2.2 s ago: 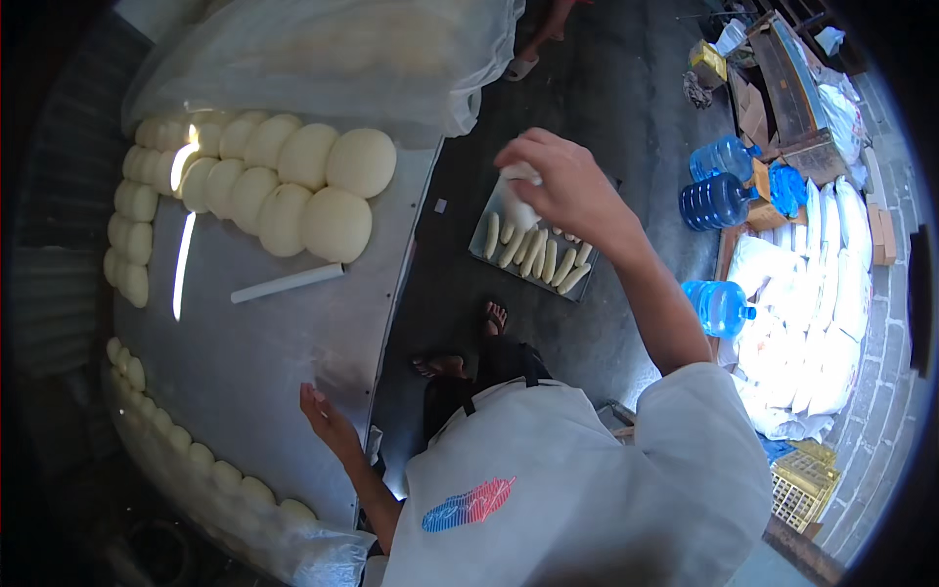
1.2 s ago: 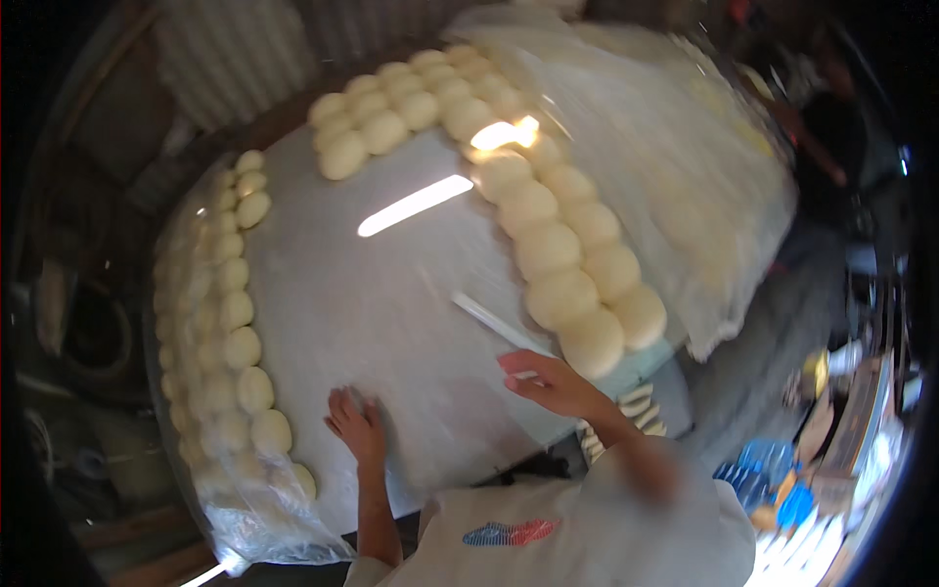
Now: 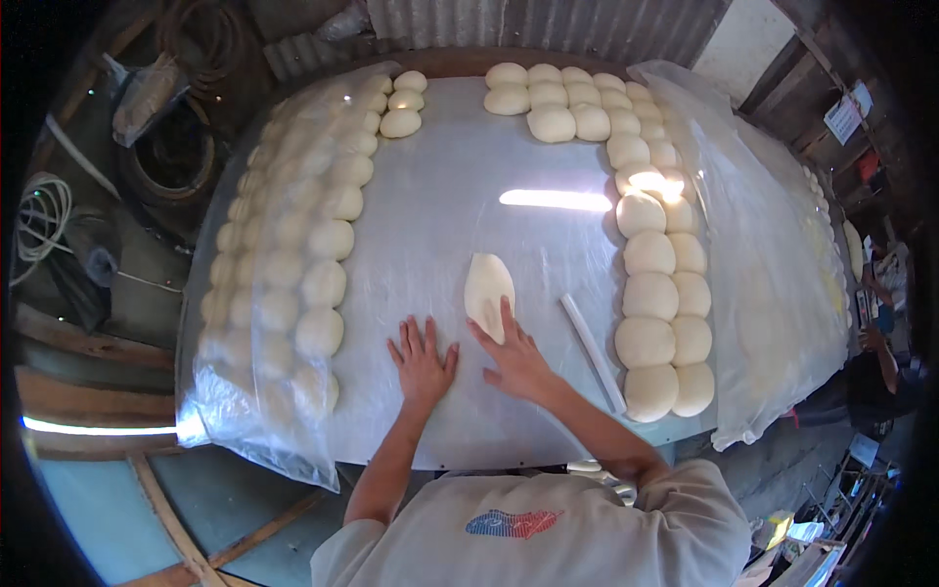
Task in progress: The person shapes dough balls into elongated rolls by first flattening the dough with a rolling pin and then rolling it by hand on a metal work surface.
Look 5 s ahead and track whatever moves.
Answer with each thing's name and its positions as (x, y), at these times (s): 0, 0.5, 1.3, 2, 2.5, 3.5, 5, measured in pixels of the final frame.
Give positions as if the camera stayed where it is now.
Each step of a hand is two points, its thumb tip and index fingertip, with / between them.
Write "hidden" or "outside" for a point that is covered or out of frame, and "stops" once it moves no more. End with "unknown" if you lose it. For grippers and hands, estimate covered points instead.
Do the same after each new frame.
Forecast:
white rolling pin: (593, 352) (545, 313) (489, 247) (469, 206) (488, 297) (504, 418) hidden
piece of pale dough: (489, 293) (494, 303) (489, 283) (488, 274) (487, 271) (494, 319) (490, 314)
left hand: (454, 348)/(427, 321) (441, 323)/(406, 295) (451, 211)/(424, 189) (446, 162)/(417, 148) (473, 273)/(439, 241) (475, 448)/(454, 416) (471, 225)/(470, 218)
right hand: (493, 364)/(476, 327) (555, 348)/(565, 331) (510, 204)/(530, 172) (502, 217)/(506, 200) (503, 276)/(517, 241) (545, 419)/(546, 397) (492, 224)/(492, 221)

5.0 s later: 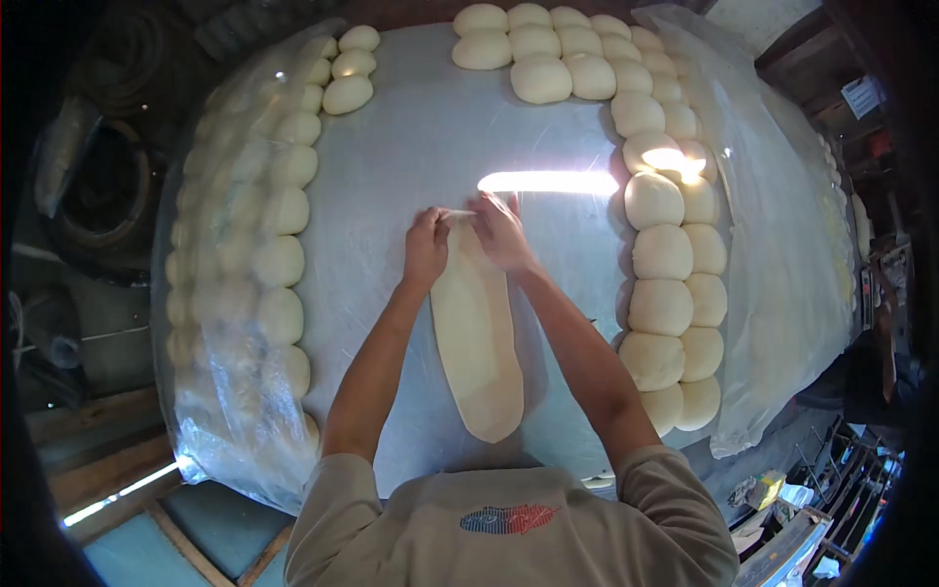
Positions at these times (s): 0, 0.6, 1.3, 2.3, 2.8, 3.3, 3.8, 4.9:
piece of pale dough: (477, 323) (489, 367) (492, 295) (496, 323) (494, 324) (495, 327) (492, 309) (496, 316)
left hand: (447, 219)/(445, 209) (400, 411)/(396, 369) (464, 392)/(469, 384) (474, 452)/(469, 430) (459, 459)/(460, 449) (446, 458)/(448, 452) (422, 317)/(426, 312) (461, 217)/(468, 208)
right hand: (473, 217)/(473, 211) (624, 384)/(609, 353) (527, 382)/(526, 366) (493, 436)/(507, 405) (477, 461)/(486, 431) (473, 475)/(481, 437) (477, 386)/(473, 361) (500, 219)/(495, 212)

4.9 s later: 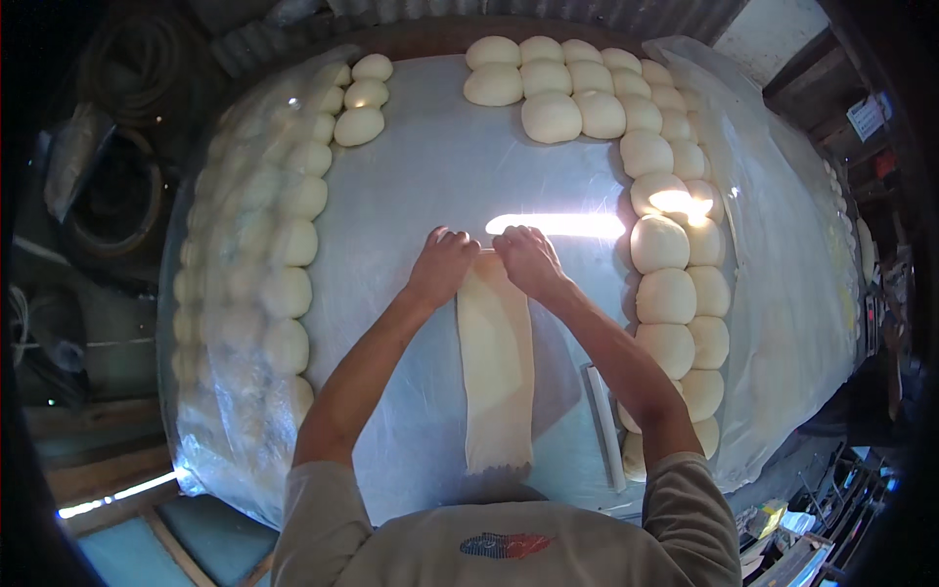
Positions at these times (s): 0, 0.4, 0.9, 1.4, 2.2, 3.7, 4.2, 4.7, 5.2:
piece of pale dough: (496, 357) (495, 362) (494, 366) (495, 372) (492, 374) (494, 418) (491, 451) (494, 431) (492, 367)
left hand: (464, 258)/(471, 249) (463, 269)/(468, 259) (458, 321)/(474, 289) (469, 337)/(475, 309) (489, 356)/(470, 309) (481, 430)/(453, 394) (473, 493)/(455, 442) (461, 448)/(478, 425) (511, 377)/(496, 336)
right hand: (502, 260)/(498, 253) (504, 265)/(500, 252) (517, 313)/(508, 288) (510, 339)/(515, 315) (498, 360)/(521, 318) (515, 432)/(540, 389) (512, 474)/(527, 433) (521, 454)/(514, 429) (482, 368)/(487, 332)

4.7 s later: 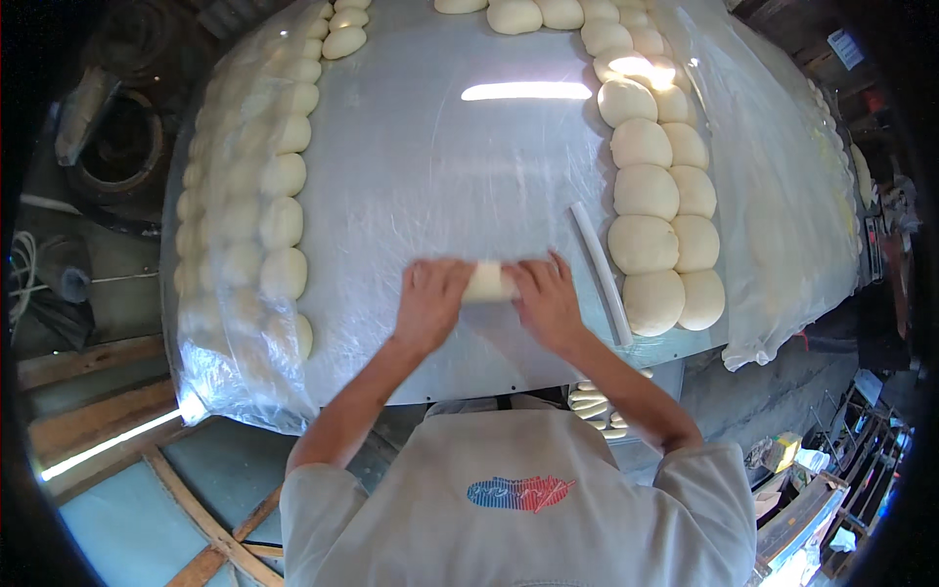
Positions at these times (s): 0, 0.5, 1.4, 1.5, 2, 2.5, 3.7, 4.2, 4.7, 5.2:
piece of pale dough: (487, 282) (487, 248) (475, 251) (471, 230) (475, 242) (482, 254) (621, 370) (651, 366) (651, 366) hidden
left hand: (452, 292)/(466, 262) (496, 215)/(479, 180) (440, 256)/(423, 215) (477, 199)/(453, 160) (459, 187)/(443, 161) (438, 280)/(412, 240) (472, 318)/(476, 282) (485, 321)/(471, 285) (422, 292)/(398, 268) (409, 304)/(371, 287)
right hand: (516, 303)/(505, 271) (470, 219)/(471, 183) (484, 254)/(498, 210) (460, 214)/(472, 172) (477, 189)/(480, 160) (517, 262)/(535, 220) (689, 435)/(710, 418) (619, 413)/(633, 402) (598, 393)/(591, 377) (498, 57)/(499, 18)

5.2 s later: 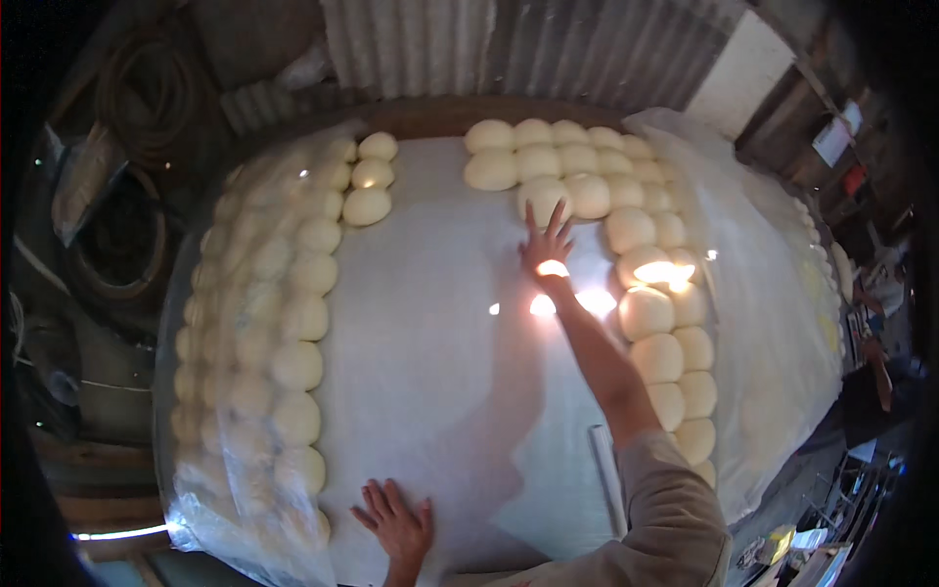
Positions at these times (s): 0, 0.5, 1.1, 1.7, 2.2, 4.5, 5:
white rolling pin: (609, 480) (609, 480) (604, 459) (495, 424) (497, 366) (499, 562) (603, 471)
piece of pale dough: (544, 201) (577, 188) (494, 418) (494, 426) (497, 408) (494, 450) (495, 441)
left hand: (423, 502)/(386, 484) (428, 504)/(388, 482) (411, 489)/(381, 469) (461, 423)/(443, 392) (475, 364)/(454, 329) (481, 582)/(457, 558) (462, 470)/(430, 440)
right hand: (523, 244)/(530, 202) (593, 187)/(588, 173) (597, 477)/(617, 456) (515, 417)/(530, 373) (512, 355)/(529, 308) (528, 560)/(533, 540) (594, 519)/(596, 504)

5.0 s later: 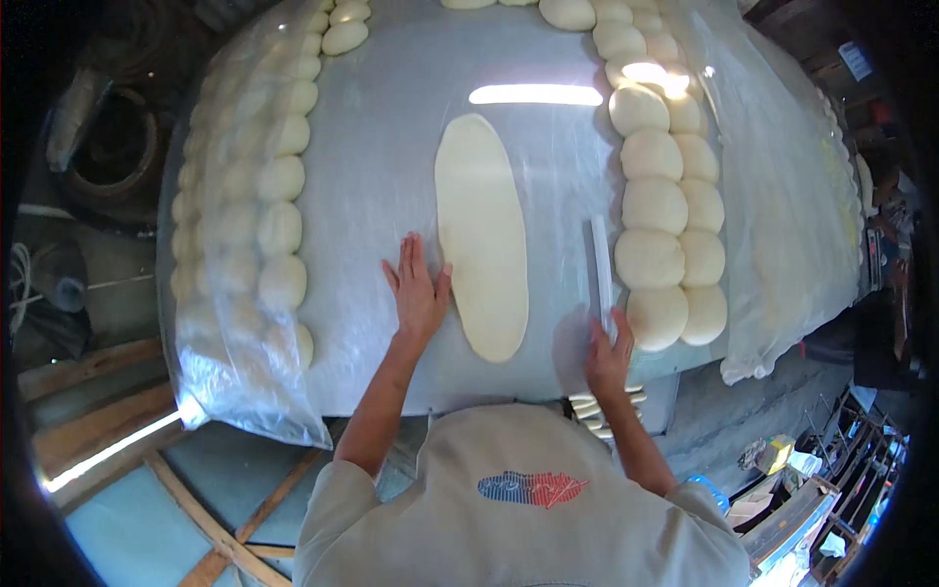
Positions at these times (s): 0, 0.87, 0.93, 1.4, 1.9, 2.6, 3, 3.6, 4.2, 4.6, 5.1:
piece of pale dough: (483, 236) (490, 238) (494, 247) (494, 83) (495, 204) (494, 213) (493, 213) (498, 221) (491, 213) (492, 219) (494, 223)
left hand: (449, 269)/(414, 237) (429, 165)/(431, 162) (415, 158)/(420, 153) (382, 4)/(392, 8) (474, 332)/(480, 306) (482, 370)/(472, 342) (448, 331)/(443, 322) (461, 153)/(457, 146) (466, 132)/(478, 124) (472, 122)/(482, 113) (459, 130)/(469, 114)
right hand: (596, 340)/(596, 319) (544, 185)/(537, 168) (554, 183)/(543, 162) (582, 13)/outside (526, 331)/(527, 307) (509, 359)/(524, 325) (484, 370)/(492, 333) (507, 367)/(502, 346) (506, 131)/(500, 125) (508, 129)/(503, 117) (516, 136)/(507, 121)

